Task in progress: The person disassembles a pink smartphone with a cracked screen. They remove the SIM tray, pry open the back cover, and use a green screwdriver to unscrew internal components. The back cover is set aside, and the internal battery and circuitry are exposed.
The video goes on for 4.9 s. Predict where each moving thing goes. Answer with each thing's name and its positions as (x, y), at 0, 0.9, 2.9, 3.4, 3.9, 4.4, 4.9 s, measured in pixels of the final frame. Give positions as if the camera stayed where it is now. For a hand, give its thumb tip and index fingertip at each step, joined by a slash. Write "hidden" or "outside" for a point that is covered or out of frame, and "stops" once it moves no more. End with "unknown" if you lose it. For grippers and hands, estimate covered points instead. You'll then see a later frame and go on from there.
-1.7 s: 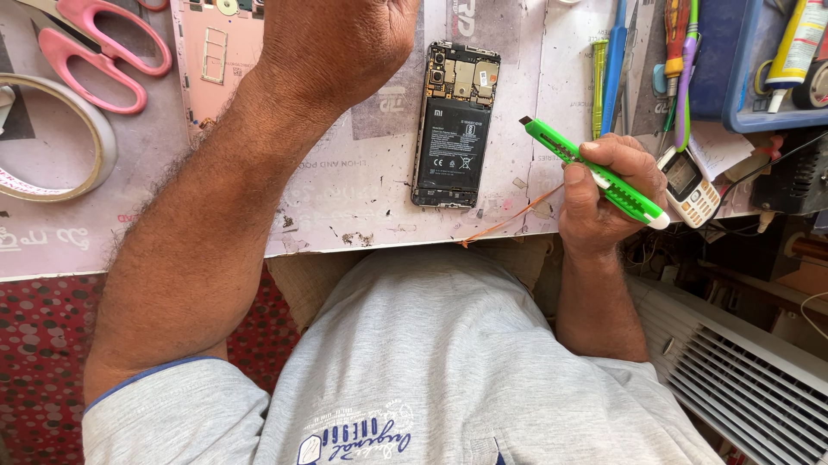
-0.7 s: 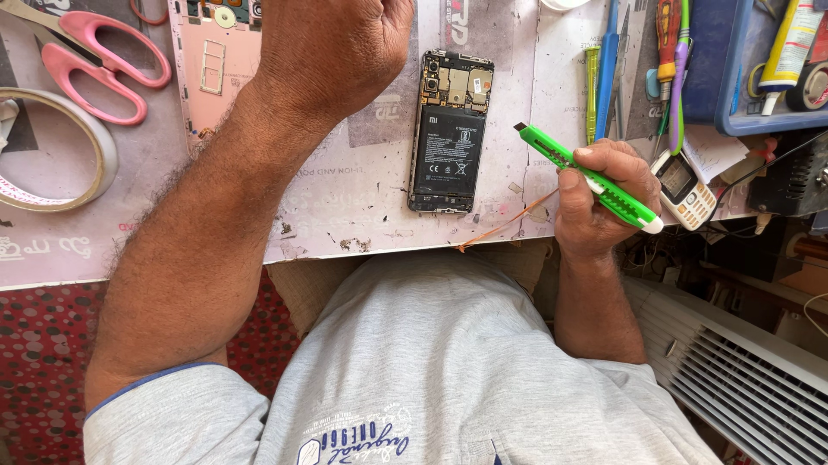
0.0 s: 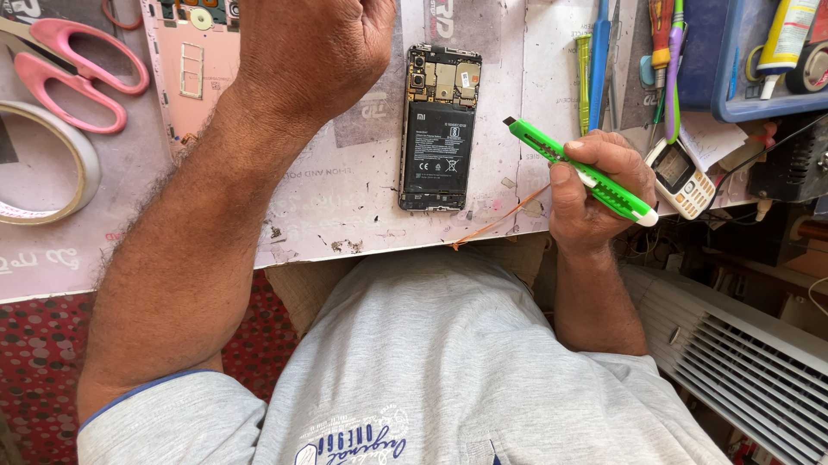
opened smartphone with exposed battery: (439, 128) (439, 128) (439, 128) (439, 128) (435, 146) (426, 160) (431, 113)
green utility knife: (581, 172) (581, 174) (582, 174) (590, 172) (517, 161) (500, 146) (504, 140)
right hand: (562, 159)/(579, 148) (563, 162)/(579, 150) (564, 160)/(581, 148) (571, 171)/(588, 151) (473, 179)/(496, 149) (457, 174)/(475, 149) (455, 176)/(472, 147)

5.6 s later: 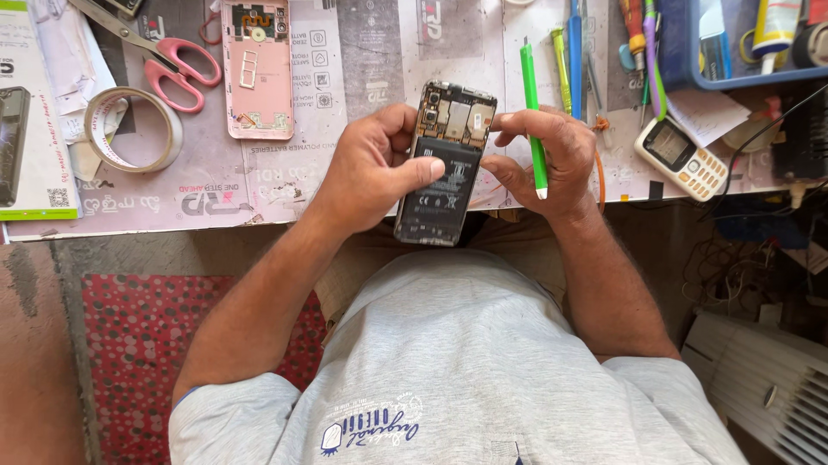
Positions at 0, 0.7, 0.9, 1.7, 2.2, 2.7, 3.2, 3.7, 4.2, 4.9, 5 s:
opened smartphone with exposed battery: (445, 164) (445, 182) (446, 181) (438, 101) (440, 108) (448, 105) stops
green utility knife: (533, 119) (533, 122) (533, 120) (533, 136) (527, 149) (576, 103) (623, 49) (604, 90) (574, 99) (530, 124) (530, 124)
lime-green precision screwdriver: (563, 74) (563, 74) (563, 74) (563, 74) (563, 74) (563, 74) (563, 74) (563, 74) (563, 74) (563, 63) (566, 54)
left hand: (440, 166)/(441, 137) (439, 185)/(438, 160) (438, 184)/(438, 159) (440, 90)/(424, 71) (425, 115)/(407, 102) (423, 110)/(408, 87) (439, 86)/(438, 53) (444, 85)/(444, 47) (442, 91)/(444, 25) (436, 124)/(445, 39) (437, 127)/(445, 46)
right hand: (478, 167)/(507, 120) (476, 172)/(506, 127) (476, 169)/(506, 129) (527, 141)/(522, 107) (507, 150)/(515, 133) (553, 123)/(560, 101) (592, 132)/(619, 57) (618, 103)/(620, 71) (583, 127)/(582, 92) (573, 81)/(575, 49) (577, 71)/(575, 56)

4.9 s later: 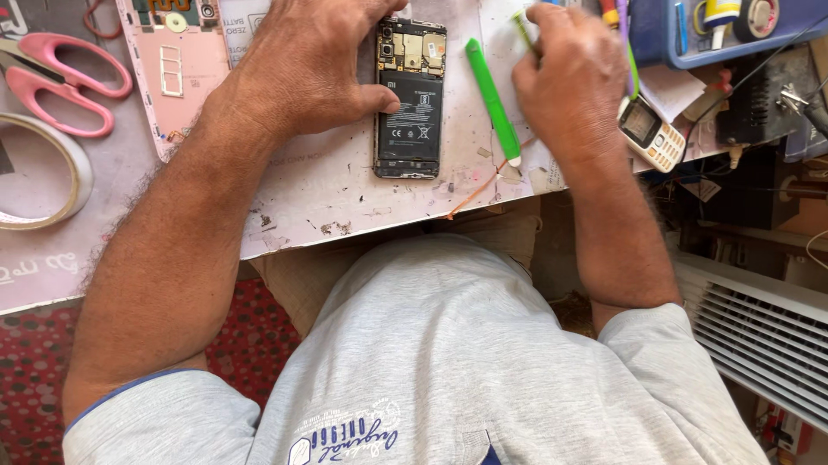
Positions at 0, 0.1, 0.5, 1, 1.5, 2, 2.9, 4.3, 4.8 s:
lime-green precision screwdriver: (529, 35) (537, 26) (516, 38) (519, 12) outside outside outside outside outside
left hand: (392, 109)/(399, 3) (393, 111)/(398, 11) (399, 116)/(395, 23) (390, 80)/(391, 28) (375, 47)/(396, 11) (381, 48)/(397, 6) (394, 71)/outside (394, 77)/(384, 4) (394, 76)/(399, 19)
right hand: (536, 53)/(540, 17) (544, 44)/(543, 27) (517, 51)/(519, 50) (534, 18)/outside (465, 15)/outside (451, 12)/outside (455, 8)/outside (486, 23)/outside (458, 26)/outside

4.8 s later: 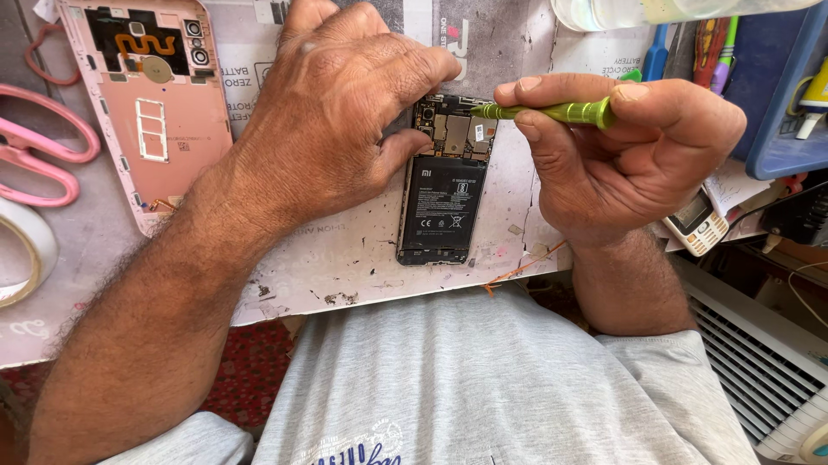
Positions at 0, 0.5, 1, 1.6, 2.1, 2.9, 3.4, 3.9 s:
lime-green precision screwdriver: (537, 114) (534, 115) (523, 132) (528, 123) (523, 122) (500, 148) (501, 151) (509, 176)
left hand: (427, 140)/(447, 76) (423, 141)/(445, 75) (421, 142)/(442, 77) (424, 142)/(448, 83) (423, 141)/(446, 82) (425, 138)/(446, 78) (425, 137)/(452, 73) (451, 113)/(475, 75)
right hand: (532, 120)/(629, 84) (528, 125)/(623, 96) (521, 140)/(604, 105) (529, 134)/(620, 110) (519, 129)/(604, 102) (494, 175)/(556, 147) (503, 143)/(548, 125) (523, 161)/(546, 152)

